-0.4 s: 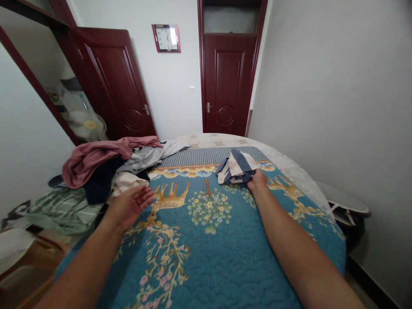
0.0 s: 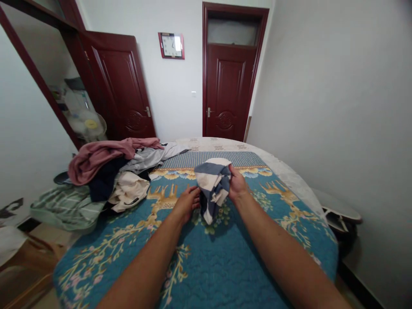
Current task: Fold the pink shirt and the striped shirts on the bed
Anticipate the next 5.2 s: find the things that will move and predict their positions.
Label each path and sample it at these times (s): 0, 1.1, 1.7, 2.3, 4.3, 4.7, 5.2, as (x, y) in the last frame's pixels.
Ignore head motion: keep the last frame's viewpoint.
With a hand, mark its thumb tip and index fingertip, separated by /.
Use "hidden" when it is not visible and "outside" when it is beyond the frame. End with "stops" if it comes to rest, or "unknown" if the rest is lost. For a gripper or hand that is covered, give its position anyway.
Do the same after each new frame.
blue and white striped shirt: (213, 185) (231, 191) (204, 191) (209, 190) (214, 193) (213, 195) (208, 200)
left hand: (202, 188)/(200, 187) (214, 204)/(201, 184) (174, 185)/(166, 175) (165, 186)/(158, 180) (190, 190)/(189, 182) (203, 226)/(199, 229) (209, 241)/(205, 242)
right hand: (226, 164)/(221, 164) (249, 176)/(241, 174) (243, 188)/(238, 173) (266, 179)/(269, 176) (274, 181)/(282, 172) (243, 191)/(244, 183) unknown

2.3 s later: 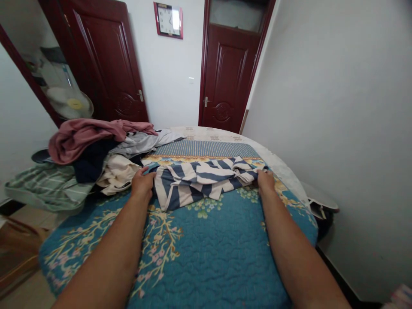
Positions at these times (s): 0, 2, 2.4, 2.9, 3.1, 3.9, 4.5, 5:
blue and white striped shirt: (203, 179) (207, 181) (206, 183) (202, 186) (200, 188) (203, 183) (204, 179) (207, 179)
left hand: (157, 173)/(150, 167) (184, 177)/(183, 170) (196, 211)/(192, 214) (201, 224)/(197, 226) (194, 200)/(193, 201) (168, 182)/(157, 178) (149, 171)/(144, 166) (159, 176)/(163, 171)
right hand: (258, 171)/(261, 168) (266, 172)/(275, 164) (236, 181)/(237, 173) unknown

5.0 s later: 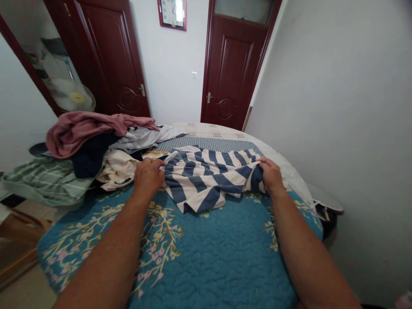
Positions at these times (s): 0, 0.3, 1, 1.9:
left hand: (160, 172)/(164, 167) (166, 183)/(163, 188) (158, 169)/(153, 157) (155, 174)/(151, 160)
right hand: (258, 164)/(254, 162) (260, 165)/(256, 164) (237, 190)/(232, 188) (258, 178)/(262, 174)

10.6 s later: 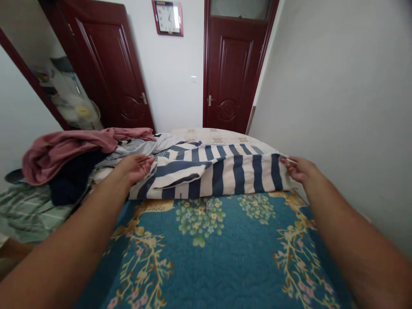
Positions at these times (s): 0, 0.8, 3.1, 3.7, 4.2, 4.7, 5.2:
blue and white striped shirt: (212, 172) (208, 170) (206, 172) (203, 170) (199, 171) (201, 172) (205, 172)
left hand: (147, 157)/(149, 157) (174, 175)/(173, 176) (164, 172)/(155, 169) unknown

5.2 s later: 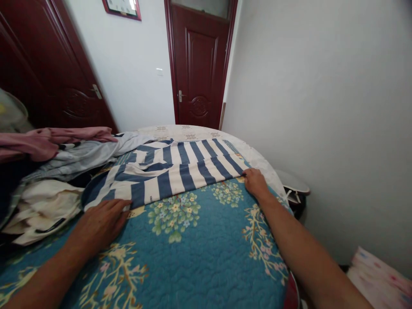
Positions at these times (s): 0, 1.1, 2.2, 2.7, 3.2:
blue and white striped shirt: (177, 170) (181, 185) (182, 180) (188, 190) (186, 189)
left hand: (127, 210)/(131, 203) (94, 237)/(100, 236) (81, 225)/(93, 219) unknown
right hand: (247, 175)/(243, 172) (259, 193)/(260, 196) (268, 183)/(265, 180) (266, 193)/(261, 192) (234, 183)/(234, 178)

